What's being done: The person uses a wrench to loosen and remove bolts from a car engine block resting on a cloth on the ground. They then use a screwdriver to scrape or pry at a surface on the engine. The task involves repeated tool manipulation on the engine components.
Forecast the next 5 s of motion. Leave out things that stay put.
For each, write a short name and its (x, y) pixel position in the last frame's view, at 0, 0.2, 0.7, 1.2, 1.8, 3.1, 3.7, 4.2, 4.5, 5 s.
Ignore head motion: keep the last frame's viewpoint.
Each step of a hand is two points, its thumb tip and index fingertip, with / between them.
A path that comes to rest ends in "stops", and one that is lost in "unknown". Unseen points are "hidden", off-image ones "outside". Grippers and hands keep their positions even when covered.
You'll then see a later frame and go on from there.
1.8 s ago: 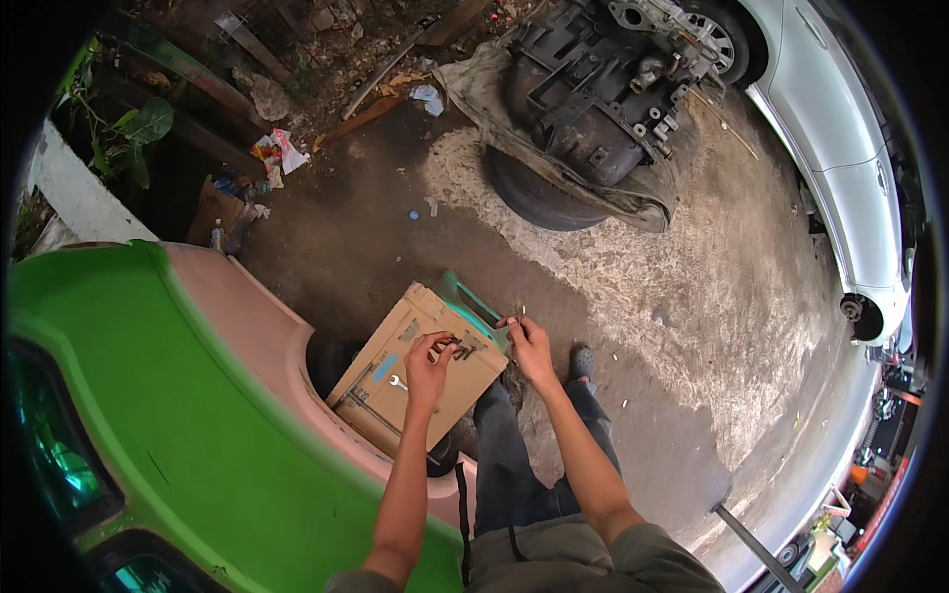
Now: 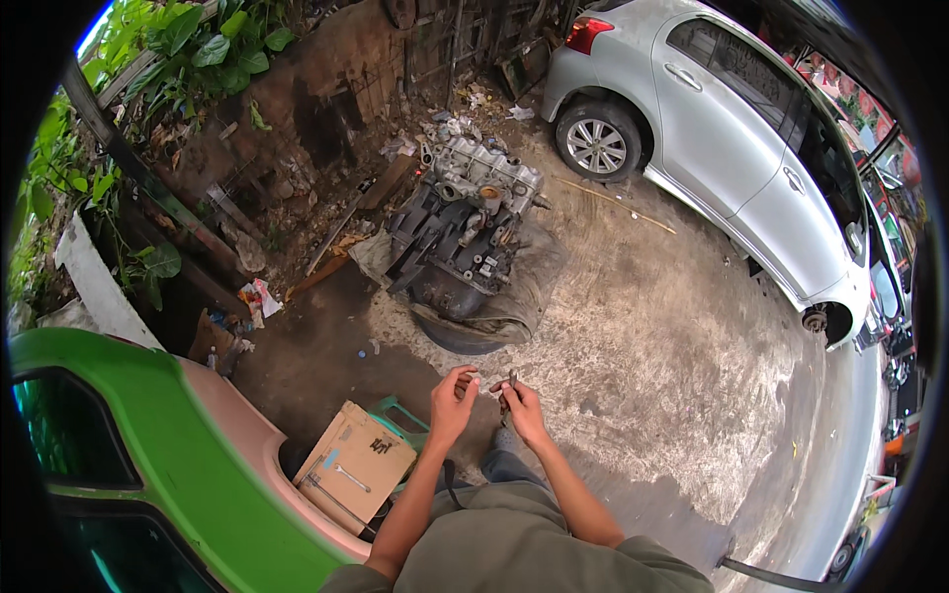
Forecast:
small metal wrench (held with socket and thin rod): (509, 390) (539, 366) (552, 351) (567, 275) (570, 293) (521, 354) (500, 312) stops
left hand: (473, 381)/(470, 370) (503, 371)/(500, 359) (503, 349)/(503, 340) (496, 283)/(500, 280) (481, 315)/(485, 310) (443, 340)/(451, 337) (463, 300)/(467, 298) (457, 312)/(462, 309) (458, 311)/(463, 309) (481, 307)/(485, 301)
right hand: (500, 385)/(490, 390) (538, 357)/(525, 364) (555, 338)/(542, 345) (569, 269)/(557, 276) (572, 279)/(561, 291) (520, 350)/(516, 347) (500, 308)/(496, 315) (501, 306)/(499, 312) stops

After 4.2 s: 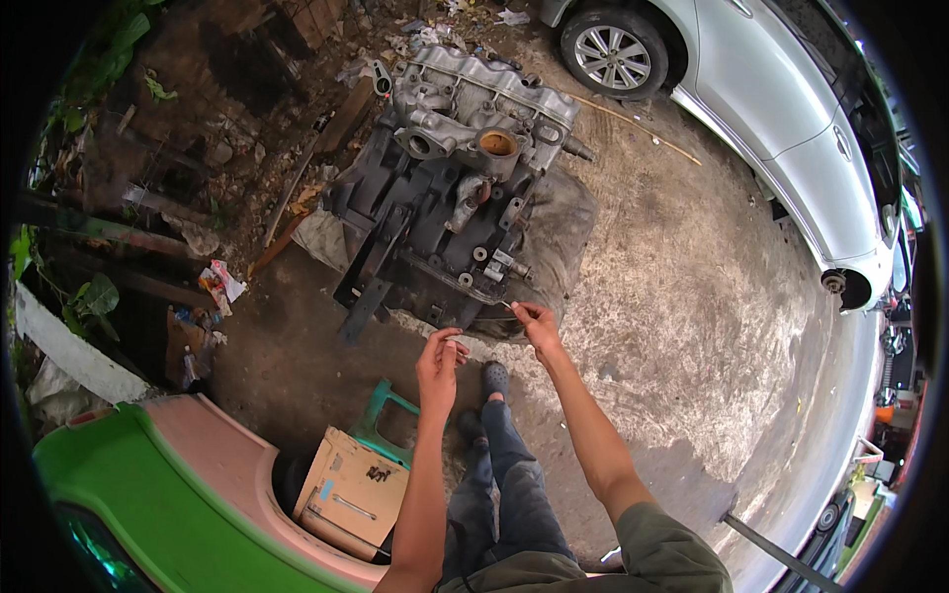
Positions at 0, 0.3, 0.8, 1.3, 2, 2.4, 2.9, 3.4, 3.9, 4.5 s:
small metal wrench (held with socket and thin rod): (515, 310) (514, 308) (516, 302) (517, 303) (512, 307) (504, 309) (501, 325) (482, 324) (487, 323) (490, 324)
left hand: (452, 341)/(460, 333) (454, 341)/(462, 333) (487, 316)/(492, 302) (502, 319)/(500, 292) (476, 320)/(479, 301) (464, 304)/(464, 289) (462, 290)/(469, 281) (458, 288)/(465, 277) (461, 300)/(466, 291) (427, 291)/(418, 274)
right hand: (513, 303)/(509, 308) (514, 304)/(514, 308) (515, 303)/(515, 304) (516, 300)/(514, 303) (496, 302)/(512, 302) (490, 304)/(510, 313) (497, 324)/(503, 335) (477, 324)/(473, 323) (487, 319)/(493, 311) (492, 315)/(496, 310)

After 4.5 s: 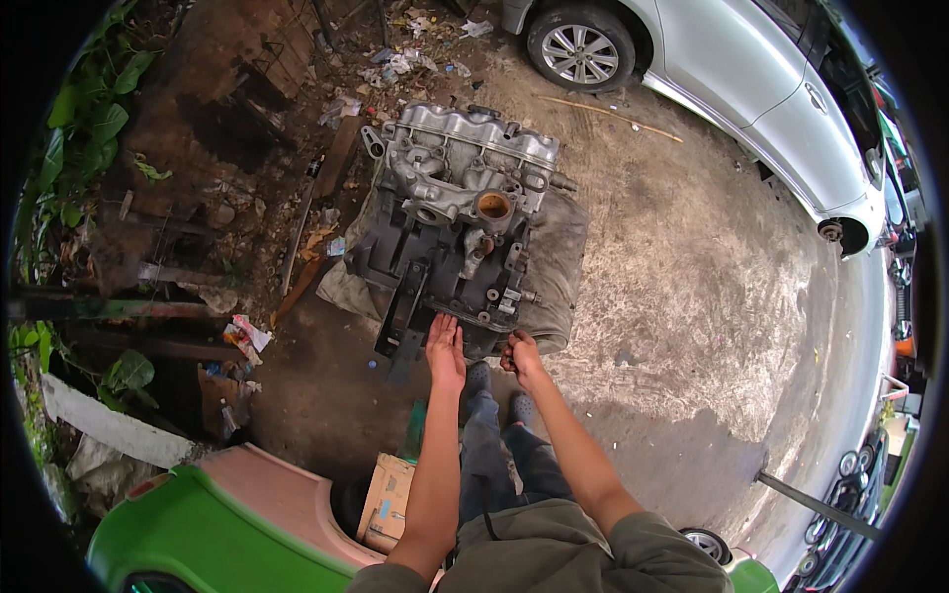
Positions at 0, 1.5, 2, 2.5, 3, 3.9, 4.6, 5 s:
left hand: (450, 327)/(439, 311) (467, 327)/(470, 319) (474, 300)/(477, 299) (479, 290)/(479, 291) stops
right hand: (509, 336)/(512, 329) (503, 336)/(497, 333) (502, 341)/(496, 342) (525, 343)/(513, 348) (511, 337)/(507, 338) (509, 330)/(507, 326) stops

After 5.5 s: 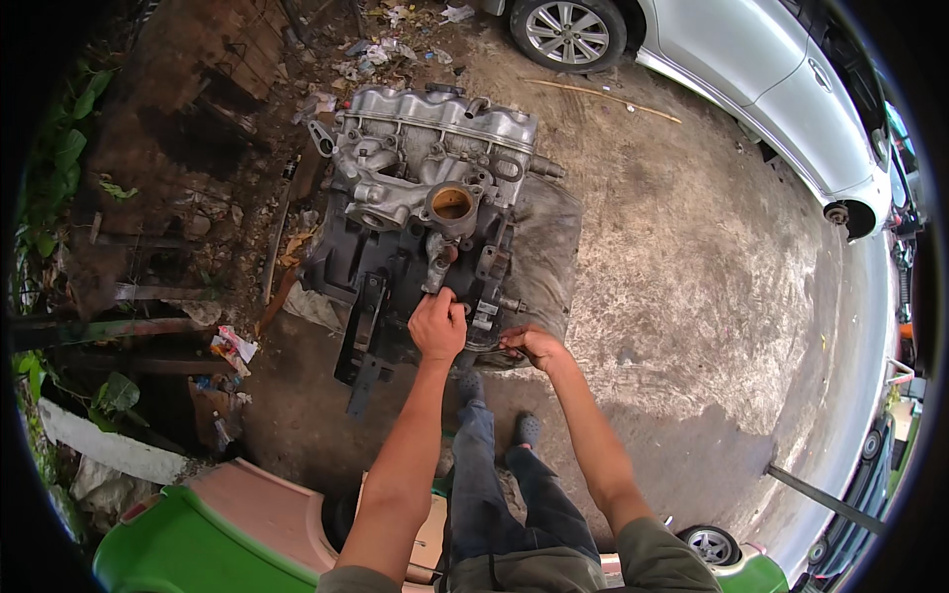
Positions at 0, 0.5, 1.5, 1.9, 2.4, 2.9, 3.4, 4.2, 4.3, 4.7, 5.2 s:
small metal wrench (held with socket and thin rod): (507, 342) (511, 343) (484, 356) (487, 357) (483, 351) (485, 370) (522, 339) (518, 333) stops
left hand: (451, 301)/(451, 303) (450, 301)/(450, 302) (451, 299)/(452, 300) (456, 302)/(455, 303) (431, 375)/(435, 362) (424, 398)/(429, 388) (445, 385)/(455, 378) (449, 387)/(459, 381) (449, 388)/(458, 382) (451, 387)/(461, 382) (456, 374)/(467, 369)
right hand: (504, 342)/(499, 338) (503, 338)/(507, 350) (483, 350)/(489, 346) (486, 357)/(499, 342) (478, 348)/(488, 326) (484, 369)/(487, 355) (514, 333)/(506, 331) (512, 329)/(508, 329) (512, 329)/(508, 329) (508, 329)/(506, 328) (504, 334)/(505, 327)

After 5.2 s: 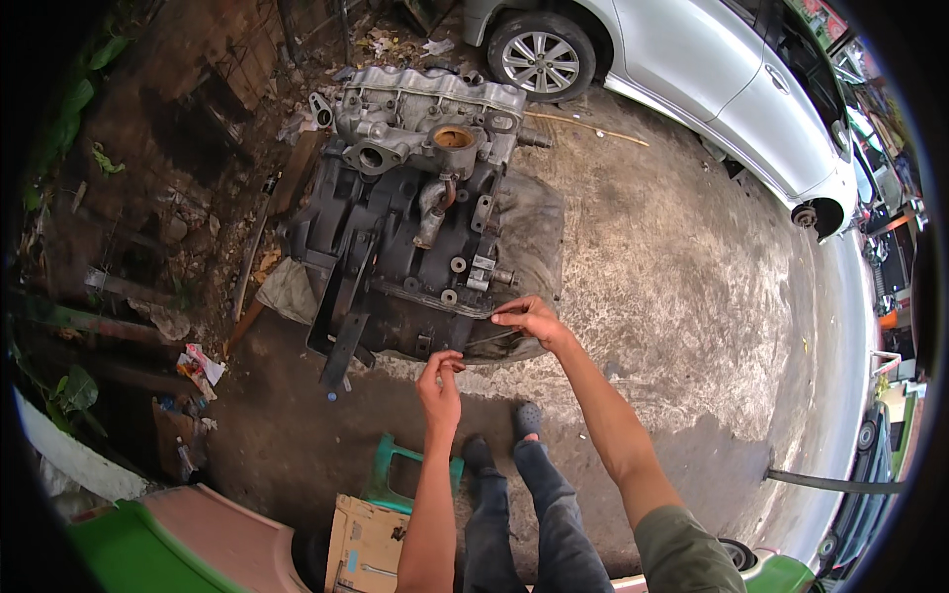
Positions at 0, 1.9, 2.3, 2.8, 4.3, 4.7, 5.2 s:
small metal wrench (held with socket and thin rod): (507, 317) (477, 340) (488, 335) (471, 336) (498, 348) (516, 323) (515, 318)
left hand: (445, 362)/(457, 356) (422, 372)/(431, 365) (423, 373)/(433, 365) (427, 371)/(432, 363) (437, 380)/(448, 375) (445, 381)/(457, 375) (450, 382)/(463, 379)
right hand: (495, 320)/(494, 316) (468, 336)/(467, 336) (492, 334)/(482, 336) (468, 329)/(460, 338) (507, 351)/(496, 359) (519, 315)/(516, 335) (515, 308)/(513, 320)

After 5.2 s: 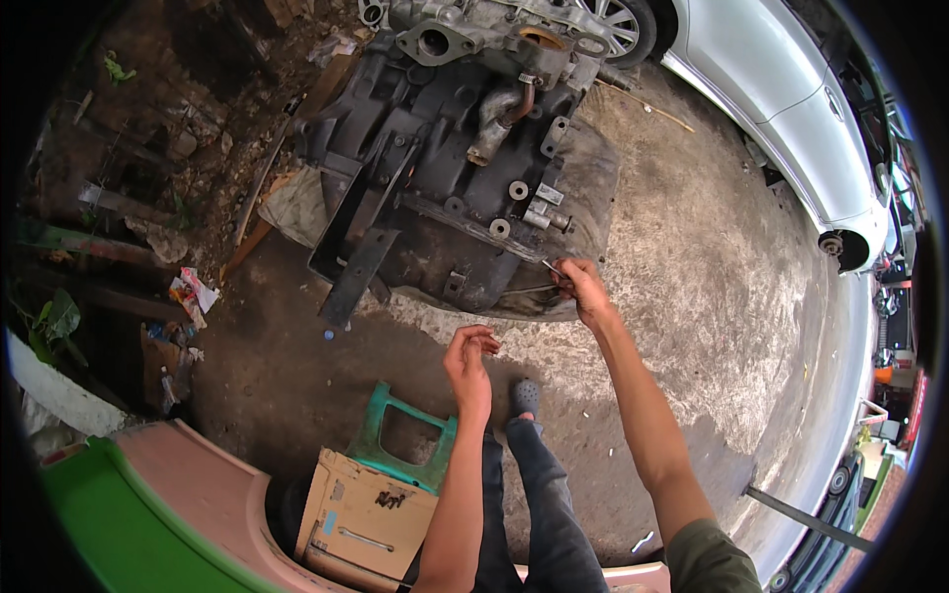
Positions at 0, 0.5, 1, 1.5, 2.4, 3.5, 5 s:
small metal wrench (held with socket and thin rod): (556, 273) (510, 280) (521, 320) (542, 285) (550, 278) (552, 271) (547, 289)
right hand: (558, 261)/(553, 274) (514, 270)/(499, 273) (521, 297)/(509, 303) (553, 281)/(545, 298) (554, 267)/(549, 277) (548, 257)/(545, 272) (559, 291)/(549, 308)

